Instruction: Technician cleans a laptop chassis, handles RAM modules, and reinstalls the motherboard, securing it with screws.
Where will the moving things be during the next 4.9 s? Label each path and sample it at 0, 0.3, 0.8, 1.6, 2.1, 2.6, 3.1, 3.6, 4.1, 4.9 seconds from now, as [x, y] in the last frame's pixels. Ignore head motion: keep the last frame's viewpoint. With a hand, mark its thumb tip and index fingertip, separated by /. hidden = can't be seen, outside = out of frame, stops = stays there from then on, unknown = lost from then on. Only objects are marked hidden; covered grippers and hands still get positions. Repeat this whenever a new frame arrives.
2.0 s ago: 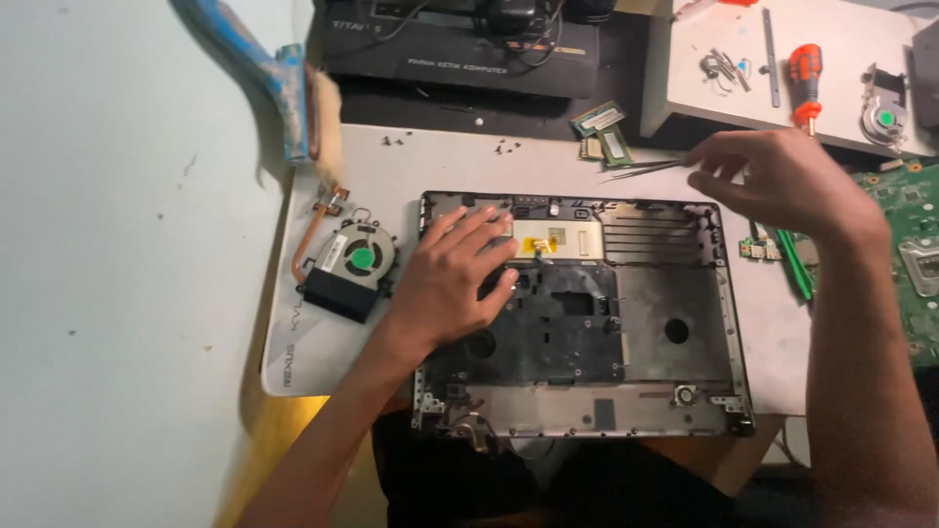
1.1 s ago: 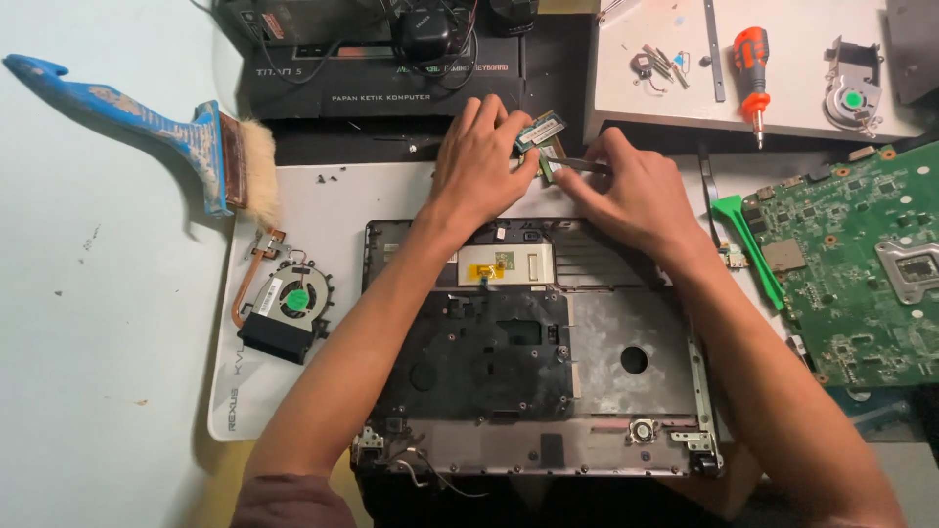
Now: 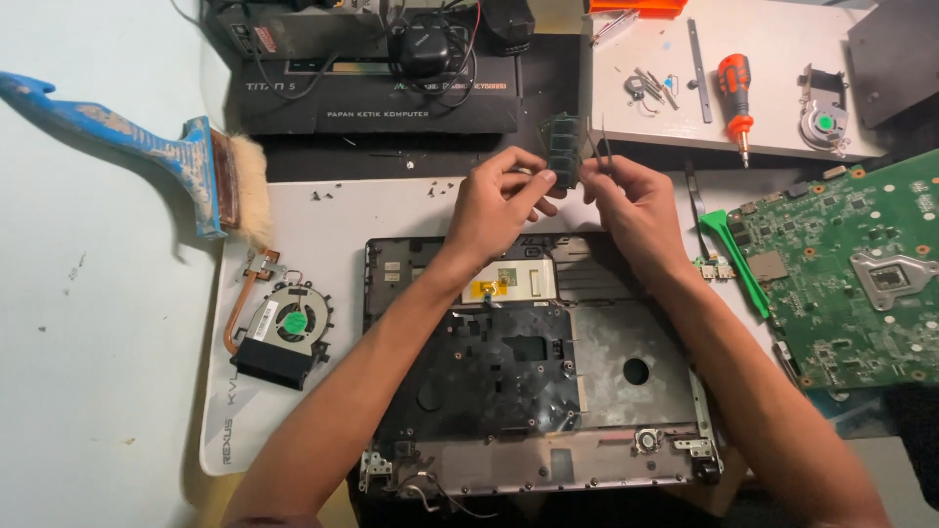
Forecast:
metal tweezers: [600, 150] [585, 165] [654, 96] [664, 98] [663, 95] [661, 91] [659, 99] [656, 107] [633, 145] [548, 227]
bunch of RAM modules: [562, 150] [562, 143] [610, 114] [621, 100] [671, 67] [616, 95] [606, 104] stops
small wireless card: [525, 179] [523, 178] [521, 177] [496, 126] [509, 138] [523, 148] [552, 165] hidden hidden [630, 99]
left hand: [553, 175]/[553, 174] [555, 173]/[552, 183] [524, 180]/[514, 165] [492, 126]/[484, 129] [505, 136]/[500, 140] [521, 148]/[514, 152] [550, 167]/[543, 155] [533, 162]/[533, 172] [514, 142]/[515, 157] [402, 161]/[403, 172]
right hand: [588, 173]/[578, 178] [572, 178]/[571, 172] [647, 120]/[650, 144] [655, 107]/[659, 131] [706, 77]/[690, 94] [647, 99]/[668, 120] [580, 161]/[594, 144] [664, 111]/[655, 101] [619, 133]/[622, 109] [528, 273]/[556, 223]

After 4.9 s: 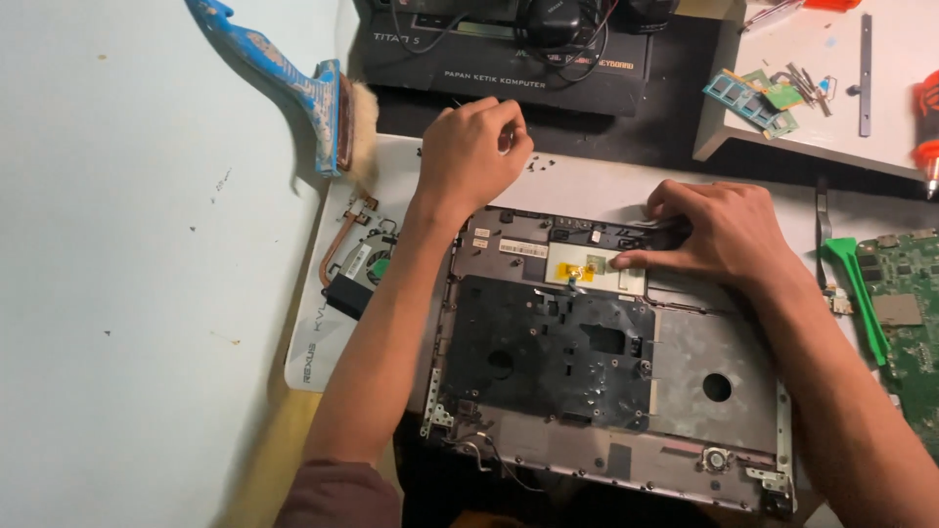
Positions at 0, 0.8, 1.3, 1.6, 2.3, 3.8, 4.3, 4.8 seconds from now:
metal tweezers: [650, 224] [639, 214] [654, 185] [658, 165] [656, 206] [663, 212] stops
orange and black screwdriver: [927, 129] [927, 129] [927, 129] [927, 129] [927, 129] [713, 172] [695, 200] [680, 218]
left hand: [518, 133]/[516, 144] [540, 164]/[536, 164] [519, 162]/[524, 168] [532, 156]/[526, 161] [581, 176]/[581, 174] [629, 181]/[586, 194] [595, 149]/[555, 180] [631, 206]/[598, 211]
right hand: [622, 268]/[661, 222] [643, 205]/[661, 197] [675, 177]/[681, 195] [678, 174]/[681, 163] [681, 189]/[684, 187] [701, 191]/[728, 158] [671, 215]/[694, 179] [655, 226]/[678, 217]

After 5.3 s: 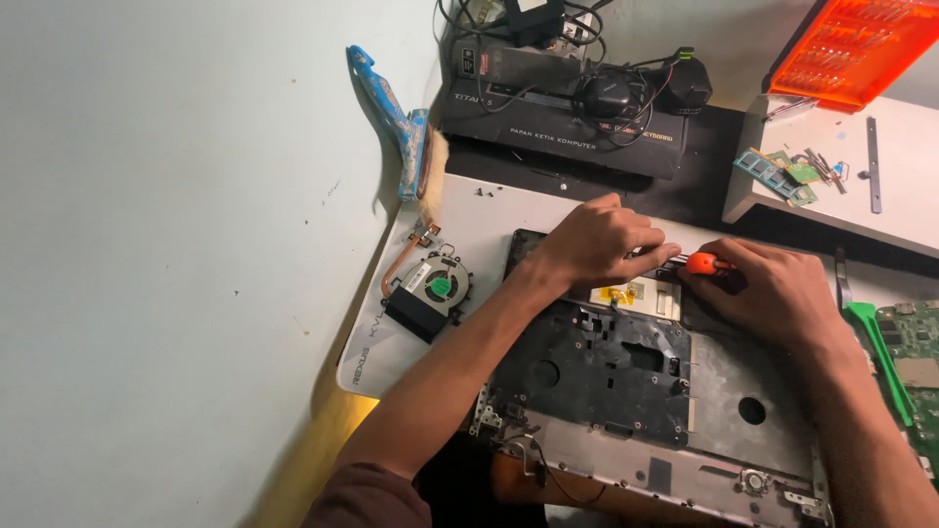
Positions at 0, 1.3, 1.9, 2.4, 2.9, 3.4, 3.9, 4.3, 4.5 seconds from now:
orange and black screwdriver: [707, 265] [714, 262] [724, 285] [743, 270] [930, 326] outside outside outside outside
green laptop motherboard: [910, 374] [910, 374] [910, 374] [910, 374] [910, 374] [910, 374] outside outside [881, 288]
left hand: [675, 251]/[644, 254] [683, 253]/[640, 266] [651, 210]/[620, 227] [631, 193]/[599, 207] [645, 249]/[620, 249] [644, 249]/[625, 247] [642, 252]/[626, 251] [656, 235]/[632, 239] [642, 164]/[692, 245]
right hand: [691, 275]/[707, 266] [698, 275]/[713, 239] [695, 292]/[740, 284] [715, 262]/[750, 276] [909, 290]/[927, 313] outside outside outside outside

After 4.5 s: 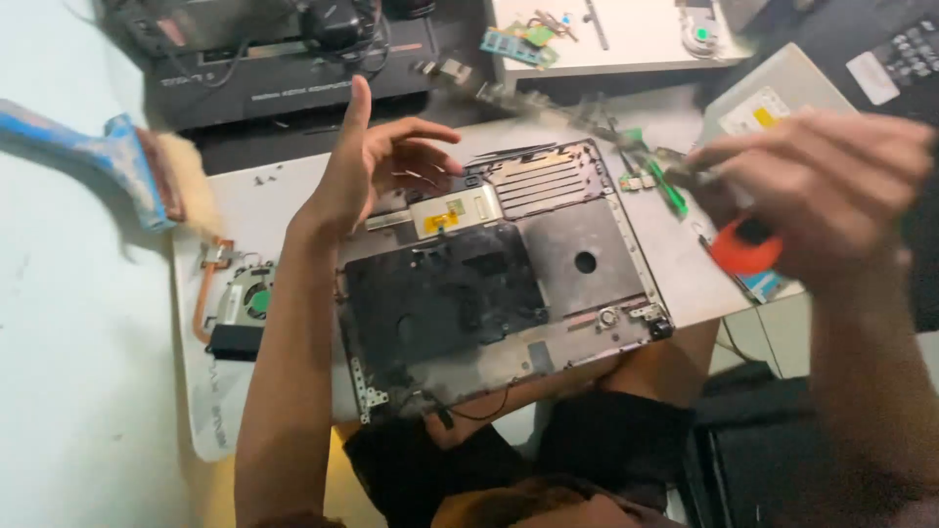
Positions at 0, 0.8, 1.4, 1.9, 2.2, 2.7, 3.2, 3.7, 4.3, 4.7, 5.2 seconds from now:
orange and black screwdriver: [745, 245] [572, 57] [549, 119] [534, 160] [538, 159] [533, 165] [538, 162] [533, 159] [566, 137] [540, 160] [535, 162]
green laptop motherboard: [587, 120] [425, 196] [429, 249] [439, 259] [437, 253] [434, 240] [437, 233] [434, 239] [460, 224] [457, 255] [445, 257]
left hand: [356, 86]/[462, 147] [342, 138]/[354, 124] [340, 220]/[353, 201] [315, 225]/[342, 196] [310, 214]/[327, 183] [305, 206]/[301, 174] [305, 192]/[302, 159] [334, 176]/[354, 174] [363, 149]/[390, 145] [358, 175]/[352, 198] [320, 172]/[326, 195]
right hand: [688, 190]/[725, 187] [531, 58]/[544, 85] [520, 173]/[512, 170] [509, 168]/[519, 174] [502, 168]/[511, 172] [500, 166]/[513, 179] [505, 161]/[523, 180] [496, 172]/[512, 178] [531, 140]/[544, 161] [502, 176]/[518, 184] [500, 181]/[514, 177]

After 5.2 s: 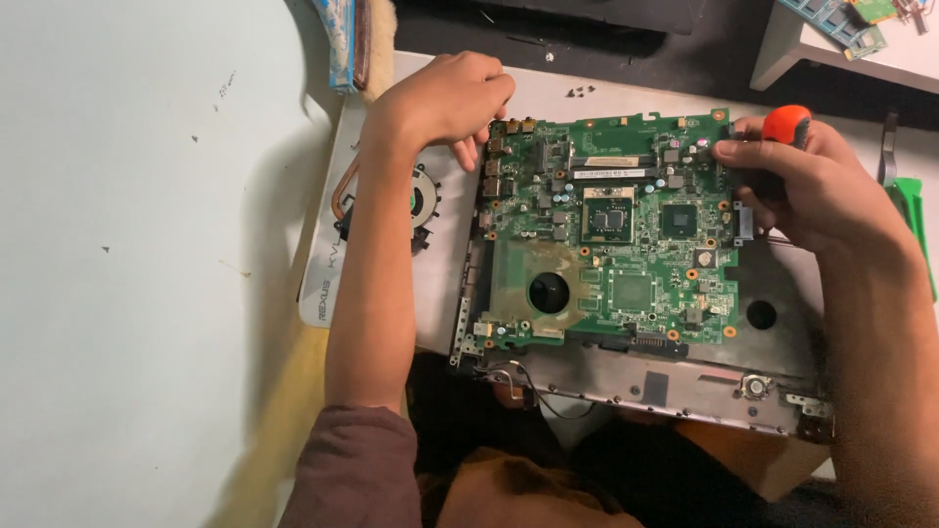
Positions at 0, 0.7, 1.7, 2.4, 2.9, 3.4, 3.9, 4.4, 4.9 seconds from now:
orange and black screwdriver: [786, 129] [776, 116] [744, 129] [755, 135] [773, 139] [757, 146] [740, 150] [750, 144] [736, 155]
green laptop motherboard: [605, 230] [604, 224] [593, 237] [598, 239] [605, 240] [599, 244] [591, 242] [596, 240] [589, 245]
left hand: [489, 91]/[489, 122] [476, 101]/[492, 124] [464, 118]/[478, 140] [480, 116]/[480, 137] [497, 122]/[472, 146] [484, 124]/[479, 137] [477, 121]/[469, 139] [470, 144]/[479, 141] [492, 119]/[473, 112]
right hand: [718, 147]/[740, 145] [711, 148]/[713, 114] [689, 172]/[668, 143] [700, 175]/[684, 141] [706, 169]/[700, 130] [690, 177]/[684, 143] [680, 184]/[667, 145] [685, 176]/[677, 141] [670, 191]/[666, 146]

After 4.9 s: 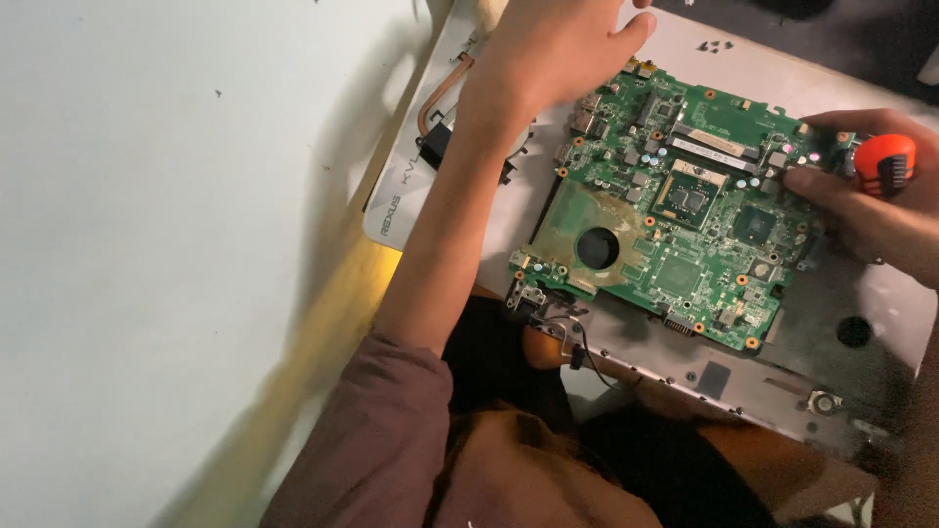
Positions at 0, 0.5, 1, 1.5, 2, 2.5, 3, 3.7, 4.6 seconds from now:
orange and black screwdriver: [883, 163] [890, 156] [885, 182] [891, 184] [884, 190] [879, 182] [870, 186] [860, 205] [845, 203]
green laptop motherboard: [676, 205] [686, 210] [689, 220] [686, 227] [686, 226] [689, 225] [691, 229] [687, 244] [682, 236]
left hand: [647, 20]/[626, 6] [508, 290]/[513, 261] [516, 288]/[526, 266] [518, 288]/[521, 278] [518, 279]/[523, 275] [519, 281]/[522, 277] [536, 288]/[527, 278] [524, 299]/[520, 289] [546, 200]/[566, 164]
right hand: [788, 178]/[805, 129] [809, 169]/[824, 111] [799, 191]/[836, 131] [798, 199]/[834, 141] [799, 194]/[832, 143] [807, 192]/[841, 145] [805, 198]/[837, 158] [791, 219]/[826, 175] [787, 212]/[815, 177]

